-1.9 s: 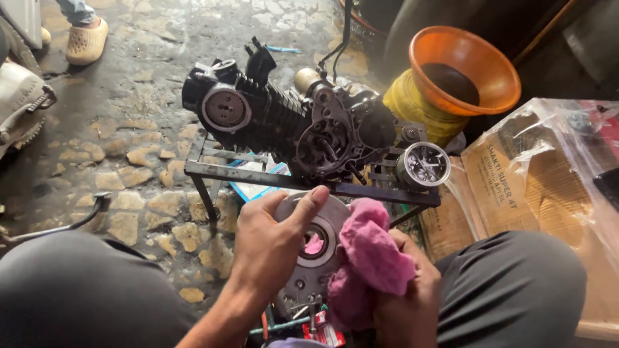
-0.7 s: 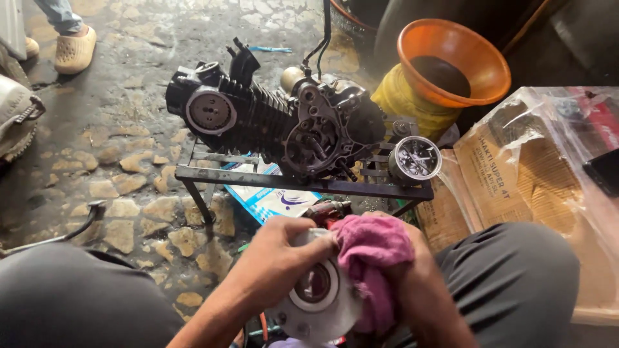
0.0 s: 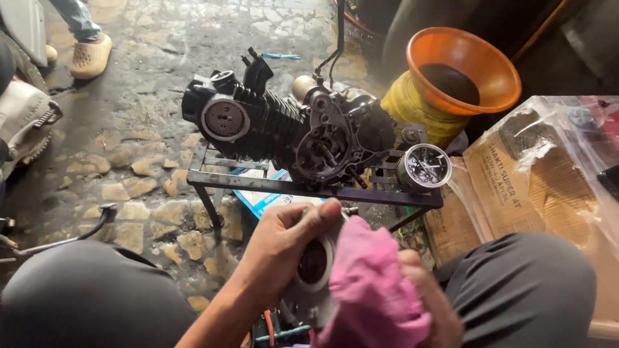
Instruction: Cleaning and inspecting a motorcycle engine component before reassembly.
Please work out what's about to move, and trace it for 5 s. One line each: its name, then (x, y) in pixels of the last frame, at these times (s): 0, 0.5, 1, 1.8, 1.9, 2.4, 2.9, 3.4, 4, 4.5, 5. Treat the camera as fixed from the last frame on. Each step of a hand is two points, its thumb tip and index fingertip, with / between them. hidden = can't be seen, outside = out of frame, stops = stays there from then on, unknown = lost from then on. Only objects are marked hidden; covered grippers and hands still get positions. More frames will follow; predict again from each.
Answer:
round silver metal cover plate: (312, 266) (319, 294) (325, 295) (320, 321) (319, 320) (322, 328) (321, 337) (319, 336) (328, 327) (324, 337) (329, 320)
pink cloth rag: (375, 288) (403, 290) (432, 291) (444, 279) (459, 282) (395, 331) (462, 290) (397, 341) (470, 290) (360, 268) (372, 256)
left hand: (330, 208)/(328, 237) (331, 231)/(322, 263) (336, 232)/(315, 260) (359, 293)/(338, 299) (344, 266)/(314, 288) (364, 279)/(351, 296) (362, 272)/(315, 303) (365, 282)/(359, 300) (359, 252)/(329, 292) (321, 253)/(331, 267) (329, 236)/(326, 273)

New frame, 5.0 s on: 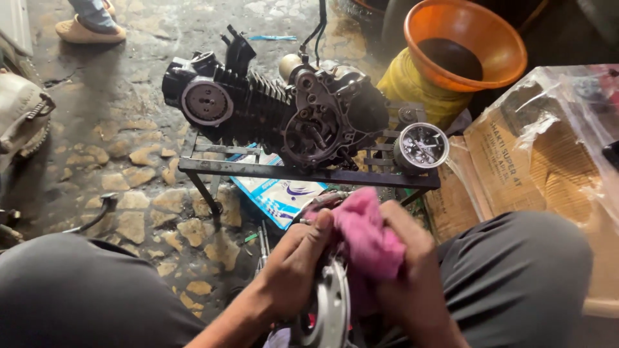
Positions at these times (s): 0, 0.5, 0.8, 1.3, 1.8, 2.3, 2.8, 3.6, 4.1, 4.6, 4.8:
round silver metal cover plate: (324, 305) (324, 308) (321, 310) (315, 322) (314, 341) (312, 342) (307, 339) (314, 338) (299, 335) (346, 320) (330, 318)
pink cloth rag: (368, 242) (432, 249) (413, 283) (386, 319) (404, 300) (386, 324) (390, 321) (411, 291) (368, 304) (411, 289) (415, 281)
left hand: (323, 223)/(322, 260) (329, 221)/(318, 267) (335, 227)/(309, 266) (346, 239)/(321, 276) (355, 265)/(347, 295) (353, 270)/(353, 268) (354, 274)/(371, 251) (330, 289)/(383, 212) (318, 257)/(337, 192) (346, 235)/(334, 285) (334, 219)/(326, 272)
right hand: (358, 252)/(357, 233) (440, 227)/(430, 226) (408, 283)/(415, 255) (373, 332)/(348, 312) (403, 268)/(401, 280) (358, 331)/(364, 325) (381, 297)/(386, 313) (438, 226)/(417, 233) (349, 308)/(353, 291) (442, 246)/(421, 246) (416, 292)/(408, 286)

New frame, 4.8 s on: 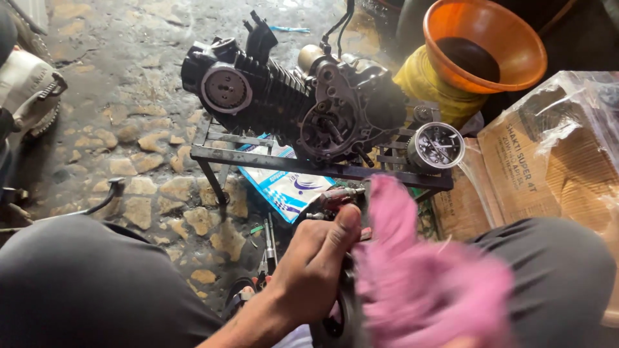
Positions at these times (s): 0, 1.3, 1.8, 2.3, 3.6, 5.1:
round silver metal cover plate: (341, 311) (310, 248) (300, 247) (304, 238) (301, 242) (357, 290)
pink cloth rag: (426, 278) (322, 195) (314, 208) (390, 243) (342, 305) hidden
left hand: (349, 212)/(336, 265) (303, 188)/(337, 188) (301, 196)/(320, 199) (274, 193)/(324, 162) (293, 236)/(356, 172) (398, 336)/(429, 272)
right hand: (427, 289)/(418, 282) (329, 211)/(329, 189) (315, 219)/(317, 207) (392, 230)/(396, 214) (351, 301)/(350, 299) (332, 297)/(330, 281)

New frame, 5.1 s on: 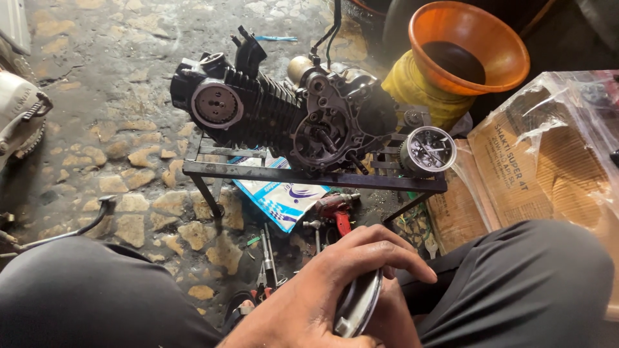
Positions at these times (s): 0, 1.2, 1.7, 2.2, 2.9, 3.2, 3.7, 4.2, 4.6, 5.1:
round silver metal cover plate: (358, 303) (381, 306) (381, 301) (360, 278) (317, 257) (320, 261) (314, 264) (310, 260) (307, 258) (309, 265)
pink cloth rag: hidden hidden hidden hidden (333, 304) (346, 298) (356, 298) (340, 301) (348, 294) (347, 289)
left hand: outside/(429, 281) (420, 339)/(442, 293) (433, 334)/(440, 290) (391, 325)/(420, 257) (304, 249)/(351, 187) (310, 255)/(356, 192) (293, 252)/(345, 189) (286, 238)/(337, 188) (287, 227)/(337, 188) (284, 234)/(330, 193)

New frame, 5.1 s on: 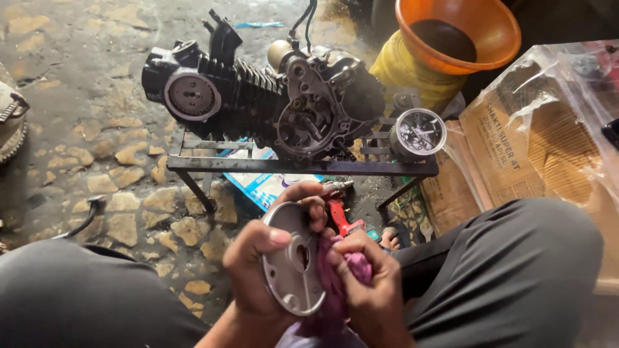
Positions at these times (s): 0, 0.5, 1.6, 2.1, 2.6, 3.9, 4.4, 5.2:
round silver metal cover plate: (294, 259) (284, 246) (286, 259) (294, 282) (316, 221) hidden hidden hidden
pink cloth rag: (340, 280) (335, 275) (315, 232) (281, 231) hidden (335, 307) stops
black and silver sealant tube: outside outside outside outside outside outside outside (359, 255)
left hand: (266, 229)/(315, 184) (253, 216)/(308, 169) (285, 197)/(316, 179) (291, 189)/(323, 207) (283, 188)/(307, 194) unknown
right hand: (324, 271)/(328, 272) (336, 254)/(336, 253) (366, 231)/(358, 202) (307, 232)/(301, 213) unknown

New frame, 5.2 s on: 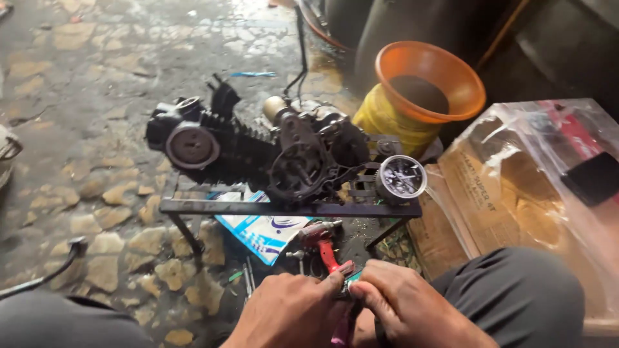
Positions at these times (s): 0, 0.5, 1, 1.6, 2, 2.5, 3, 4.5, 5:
round silver metal cover plate: hidden hidden hidden (307, 339) (308, 286) (340, 252) (331, 261) (341, 259) (343, 257)
black and silver sealant tube: (352, 286) (345, 302) (351, 310) (351, 281) (425, 246) (438, 225) (397, 225) (416, 218) (425, 213)
left hand: (339, 305)/(341, 270) (330, 317)/(319, 315) (340, 323)/(331, 320) (358, 272)/(368, 284) (287, 236)/(321, 252) (338, 260)/(340, 245) (343, 264)/(344, 249) (347, 268)/(346, 249) (348, 267)/(347, 248)
right hand: (355, 290)/(357, 290) (351, 286)/(356, 297) (354, 301)/(354, 297) (372, 292)/(348, 274) (427, 252)/(425, 252) (430, 228)/(420, 243) (383, 226)/(389, 262) (396, 215)/(405, 251) (407, 212)/(414, 245)

